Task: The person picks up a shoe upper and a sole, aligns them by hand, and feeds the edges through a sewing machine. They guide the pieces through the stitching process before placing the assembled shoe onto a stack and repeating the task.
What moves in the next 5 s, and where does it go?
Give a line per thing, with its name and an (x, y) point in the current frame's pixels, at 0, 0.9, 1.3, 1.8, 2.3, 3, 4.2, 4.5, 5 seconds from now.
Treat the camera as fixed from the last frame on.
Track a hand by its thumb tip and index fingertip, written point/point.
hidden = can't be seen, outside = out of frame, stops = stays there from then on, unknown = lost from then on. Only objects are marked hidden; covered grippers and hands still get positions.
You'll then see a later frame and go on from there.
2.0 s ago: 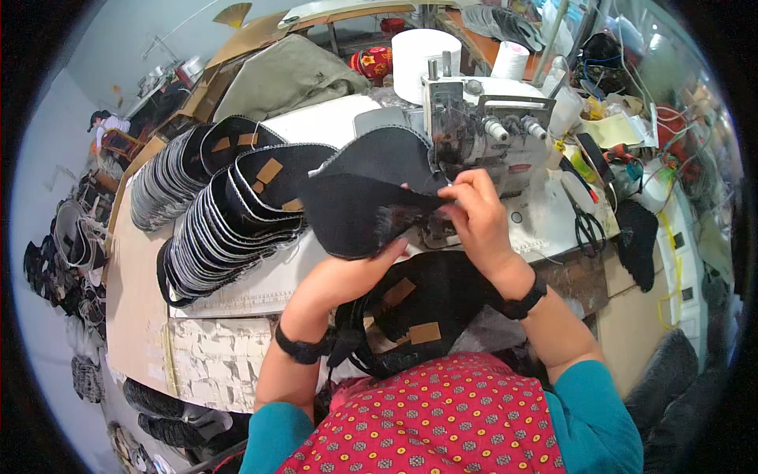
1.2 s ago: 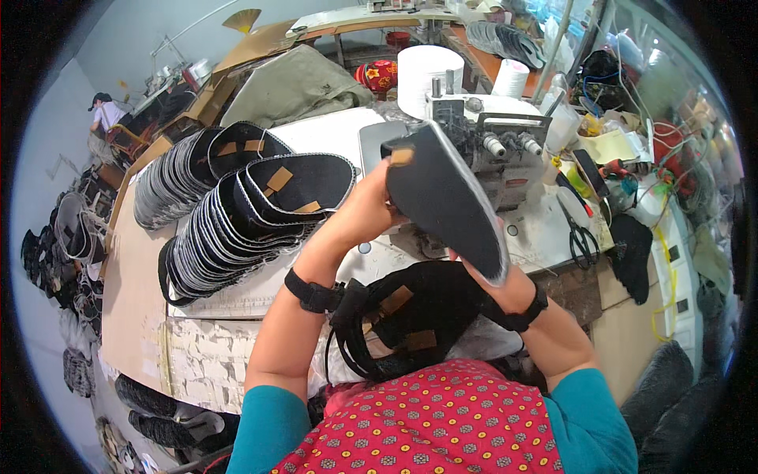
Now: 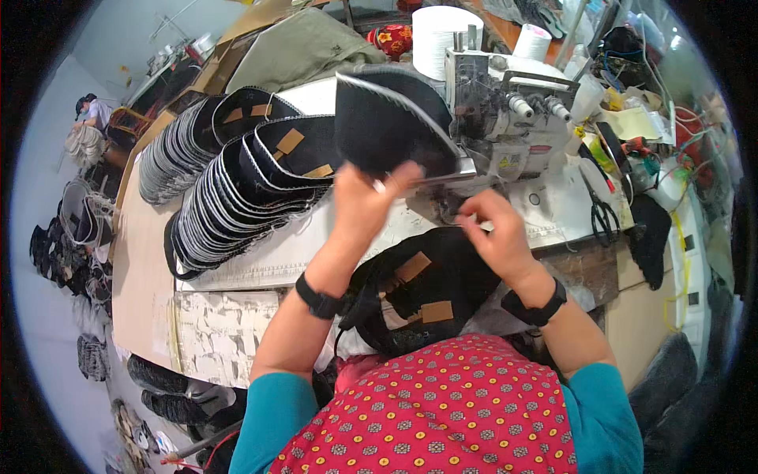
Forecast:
black fabric shoe upper: (393, 126) (308, 148) (308, 148) (308, 148) (308, 148) (308, 148) (308, 148) hidden hidden
black fabric shoe upper: (429, 282) (428, 192) (424, 169) (404, 164) (417, 136) (420, 171) (379, 113) (328, 121) (309, 150)
black fabric shoe upper: hidden (422, 296) (422, 296) (422, 296) (422, 296) (422, 296) (412, 299) (417, 310) (420, 178)
left hand: (413, 171)/(392, 151) (346, 181)/(345, 174) (321, 104)/(363, 97) (359, 172)/(356, 186) (390, 205)/(407, 196) (374, 154)/(381, 161) (390, 130)/(380, 85) (334, 151)/(345, 138) (355, 157)/(365, 149)
right hand: (461, 226)/(469, 199) (469, 184)/(457, 175) (466, 157)/(463, 157) (453, 206)/(456, 181) (464, 203)/(462, 192) (474, 223)/(468, 209) (434, 266)/(428, 241) (461, 275)/(461, 267) (467, 167)/(459, 160)

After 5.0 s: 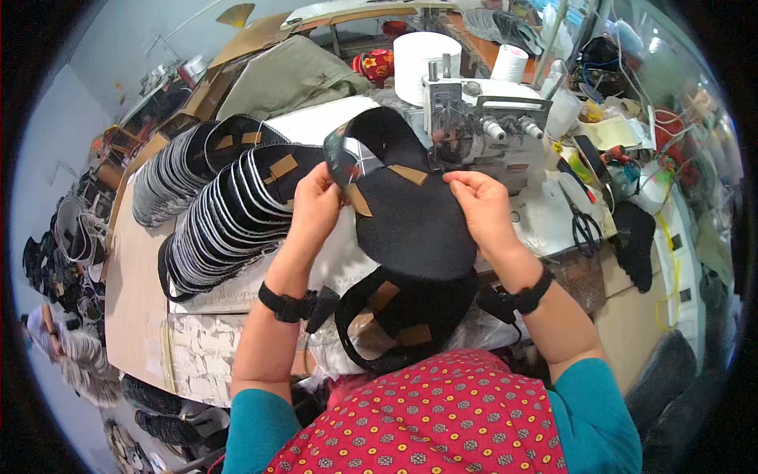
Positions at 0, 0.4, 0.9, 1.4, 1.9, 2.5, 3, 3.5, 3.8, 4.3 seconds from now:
black fabric shoe upper: (403, 199) (369, 159) (380, 175) (418, 116) (390, 185) (370, 188) (317, 140) (276, 171) (285, 167) (285, 167)
black fabric shoe upper: (406, 320) (406, 320) (406, 320) (406, 320) (406, 320) (406, 320) (379, 323) (397, 265) (401, 196) (376, 178)
left hand: (341, 180)/(351, 173) (332, 149)/(333, 161) (394, 206)/(419, 173) (387, 184)/(379, 143) (349, 165)/(357, 175) (373, 217)/(375, 231) (379, 151)/(375, 121) (287, 226)/(291, 209) (339, 193)/(342, 186) (342, 178)/(339, 191)
right hand: (448, 187)/(440, 181) (421, 223)/(421, 201) (445, 208)/(446, 197) (434, 204)/(434, 195) (452, 247)/(446, 236) (448, 214)/(452, 189) (418, 287)/(410, 260) (476, 224)/(477, 212) (453, 194)/(441, 188) (434, 221)/(433, 195)

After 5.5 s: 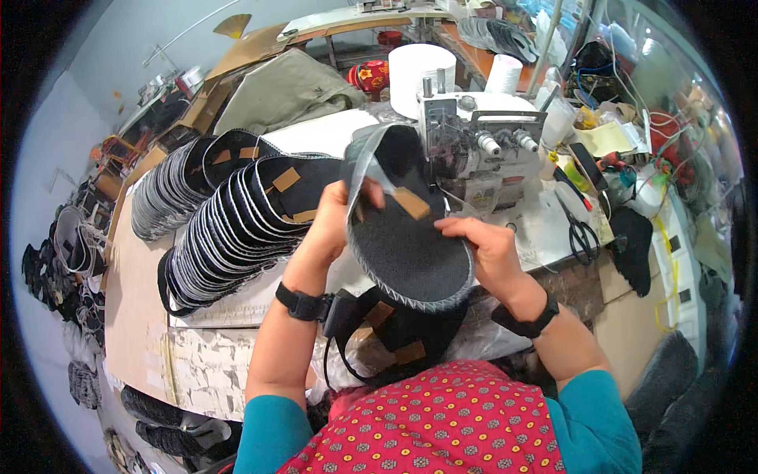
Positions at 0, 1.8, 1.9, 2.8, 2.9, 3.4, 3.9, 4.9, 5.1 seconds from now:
black fabric shoe upper: (405, 219) (292, 184) stops
black fabric shoe upper: (397, 334) (396, 234) (395, 225) (374, 205) (377, 198) (412, 142) (391, 215) (365, 144) (355, 152)
left hand: (374, 206)/(375, 202) (335, 225)/(334, 215) (338, 219)/(336, 210) (403, 235)/(405, 234) (408, 230)/(422, 214) (378, 196)/(366, 154) (354, 191)/(359, 190) (373, 184)/(347, 170) (377, 169)/(376, 136)
right hand: (452, 247)/(448, 231) (457, 229)/(449, 221) (457, 226)/(447, 219) (445, 224)/(444, 204) (443, 221)/(444, 204) (430, 221)/(427, 208) (456, 252)/(448, 241) (454, 260)/(464, 256) (448, 275)/(460, 273)

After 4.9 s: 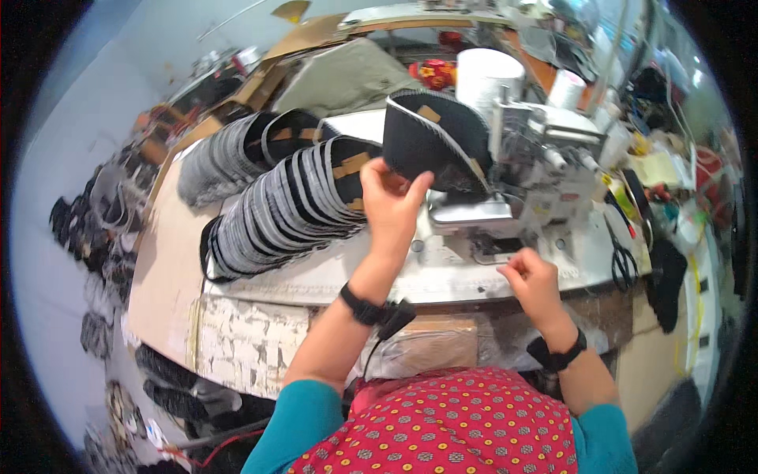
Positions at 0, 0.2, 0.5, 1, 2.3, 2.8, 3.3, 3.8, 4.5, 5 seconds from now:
black fabric shoe upper: (438, 142) (427, 148) (376, 163) (349, 187) stops
bundle of black shoe uppers: (666, 282) (666, 282) (666, 282) (664, 276) (449, 336) (445, 334) stops
black fabric shoe upper: hidden hidden hidden hidden (496, 310) (487, 317) (471, 214) (442, 186) (440, 203) (434, 202)
left hand: (439, 183)/(414, 165) (443, 168)/(447, 135) (370, 210)/(391, 188) (335, 238)/(341, 204) (421, 299)/(451, 265) (429, 297)/(451, 289) (387, 169)/(422, 169) (400, 162)/(401, 182) (402, 182)/(416, 203) (454, 240)/(464, 245)
right hand: (503, 268)/(513, 265) (494, 282)/(506, 282) (512, 285)/(519, 284) (667, 278)/(684, 273) (468, 351)/(473, 321) (526, 284)/(527, 276) (512, 210)/(503, 203) (486, 238)/(488, 215) (491, 237)/(487, 215) (506, 225)/(498, 206)

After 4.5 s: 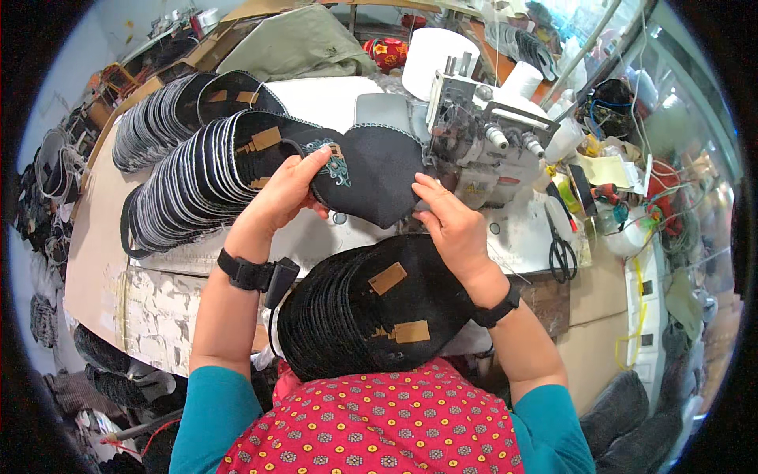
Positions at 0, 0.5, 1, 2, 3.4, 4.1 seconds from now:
black fabric shoe upper: (367, 173) (361, 169) (441, 112) (382, 137) (359, 176) (354, 110)
left hand: (328, 147)/(343, 172) (379, 213)/(390, 219) (372, 166)/(379, 124) (328, 116)/(339, 120) (344, 175)/(352, 190) (369, 118)/(359, 89)
right hand: (421, 214)/(418, 189) (439, 202)/(431, 181) (423, 203)/(421, 192) (425, 202)/(426, 191) (434, 188)/(431, 177) (417, 263)/(418, 233)

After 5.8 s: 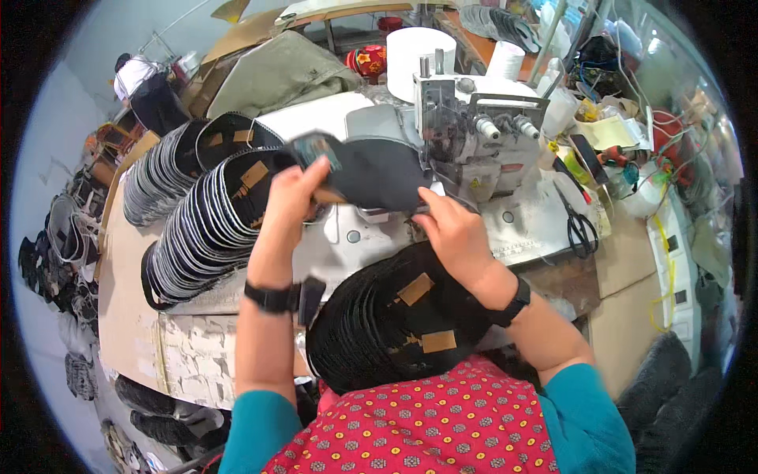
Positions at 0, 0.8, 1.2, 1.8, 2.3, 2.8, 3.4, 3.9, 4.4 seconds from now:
black fabric shoe upper: (361, 172) (411, 124) (414, 204) (360, 165) (358, 138) (279, 156) (263, 187) stops
black fabric shoe upper: (434, 308) (434, 308) (434, 308) (434, 308) (435, 305) (442, 312) (378, 178) (353, 192) (390, 141)
left hand: (327, 164)/(328, 183) (364, 181)/(358, 128) (368, 184)/(373, 175) (317, 155)/(322, 171) (367, 165)/(335, 147) (296, 191)/(300, 183) (328, 152)/(341, 142) (371, 221)/(373, 237) (361, 195)/(357, 156)
right hand: (418, 218)/(422, 195) (421, 205)/(422, 189) (447, 225)/(441, 214) (424, 214)/(425, 199) (443, 264)/(446, 240) (509, 268)/(517, 257) (431, 188)/(428, 185) (438, 209)/(437, 188) (427, 209)/(435, 205)

